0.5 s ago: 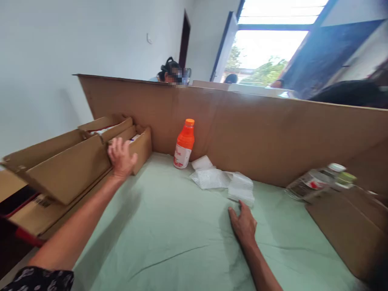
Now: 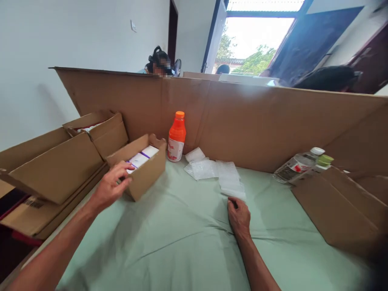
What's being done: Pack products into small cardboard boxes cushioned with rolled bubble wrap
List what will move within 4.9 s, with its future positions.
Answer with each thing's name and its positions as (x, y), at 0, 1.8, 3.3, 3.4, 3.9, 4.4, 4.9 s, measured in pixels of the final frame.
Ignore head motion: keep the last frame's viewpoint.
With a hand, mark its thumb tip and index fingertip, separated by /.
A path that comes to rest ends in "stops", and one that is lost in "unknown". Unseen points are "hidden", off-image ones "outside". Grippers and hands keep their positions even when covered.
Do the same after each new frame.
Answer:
cardboard box with purple-and-white packs: (141, 166) hidden (193, 196) (193, 196) (194, 197) (195, 195) (205, 199)
long bubble wrap strip: (231, 181) (231, 181) (231, 181) (231, 181) (235, 179) (227, 162) (227, 162)
right hand: (229, 201)/(227, 198) (208, 169)/(207, 160) (236, 246)/(232, 242) (240, 238)/(235, 231) (242, 192)/(238, 193) (235, 177)/(227, 179) (246, 229)/(235, 223)

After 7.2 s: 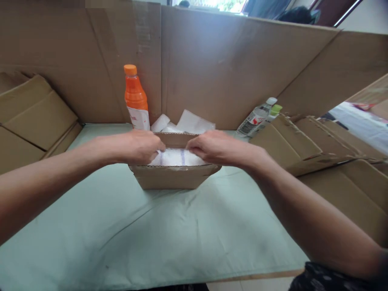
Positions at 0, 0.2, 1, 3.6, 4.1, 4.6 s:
cardboard box with purple-and-white packs: (175, 166) (175, 166) (190, 169) hidden (320, 199) (320, 199)
cardboard box with white carton: (15, 151) (15, 151) hidden outside (113, 209) (83, 201)
short wide bubble wrap sheet: (176, 158) (173, 157) (191, 163) hidden hidden hidden
right hand: (198, 150)/(200, 158) (209, 146)/(201, 149) (218, 191)/(219, 182) unknown

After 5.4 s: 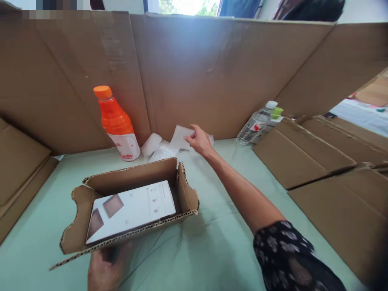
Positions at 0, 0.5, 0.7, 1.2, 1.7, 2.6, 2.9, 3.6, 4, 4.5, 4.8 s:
cardboard box with white carton: (130, 210) (130, 208) (129, 210) (152, 184) (165, 172) (165, 172) (165, 172) (159, 166) (154, 173) stops
long bubble wrap strip: (187, 138) (208, 184) (209, 188) (206, 178) (211, 231) (206, 260) outside outside (183, 290) (177, 277) (171, 271)
left hand: (125, 237)/(109, 228) (125, 236)/(110, 227) (124, 237)/(109, 218) (140, 219)/(127, 202) (149, 289)/(144, 255) (162, 244)/(153, 218) (184, 277)/(170, 241) unknown
right hand: (185, 138)/(187, 127) (235, 203)/(227, 198) (233, 221)/(224, 203) (207, 186)/(206, 178) outside (209, 198)/(209, 187) (203, 219)/(201, 213) (180, 187)/(182, 172) (169, 240)/(158, 226) outside outside

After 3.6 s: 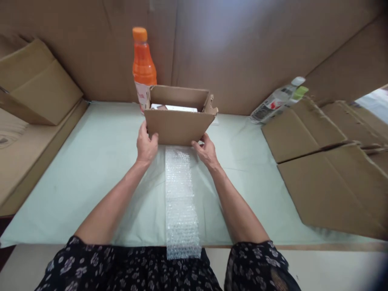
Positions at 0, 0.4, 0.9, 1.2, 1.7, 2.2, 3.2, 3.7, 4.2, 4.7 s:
long bubble wrap strip: (181, 202) (181, 200) (178, 194) (176, 187) (176, 182) (171, 184) (172, 195) (166, 202) (176, 209) (214, 96)
right hand: (192, 139)/(195, 130) (177, 171)/(170, 163) (198, 253)/(183, 241) (188, 223)/(184, 218) (185, 221)/(177, 217) (182, 218)/(177, 210) (177, 212)/(174, 200) (172, 209)/(170, 199) (179, 202)/(177, 191) (220, 86)/(221, 78)

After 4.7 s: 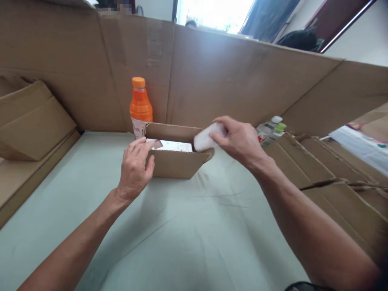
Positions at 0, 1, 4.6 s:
cardboard box with white carton: (176, 154) (178, 152) (260, 153)
cardboard box with snack pouches: (35, 121) (35, 121) (96, 171)
long bubble wrap strip: (208, 137) (199, 148) hidden
left hand: (151, 155)/(159, 141) (153, 156)/(160, 144) (23, 195)/(25, 201)
right hand: (213, 131)/(213, 123) (203, 145)/(199, 148) unknown

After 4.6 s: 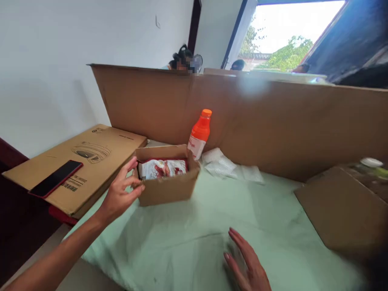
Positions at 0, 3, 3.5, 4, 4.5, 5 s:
cardboard box with snack pouches: (167, 175) hidden (218, 195) (225, 184) stops
long bubble wrap strip: (233, 171) outside (297, 249) (274, 244) (236, 252) (215, 242)

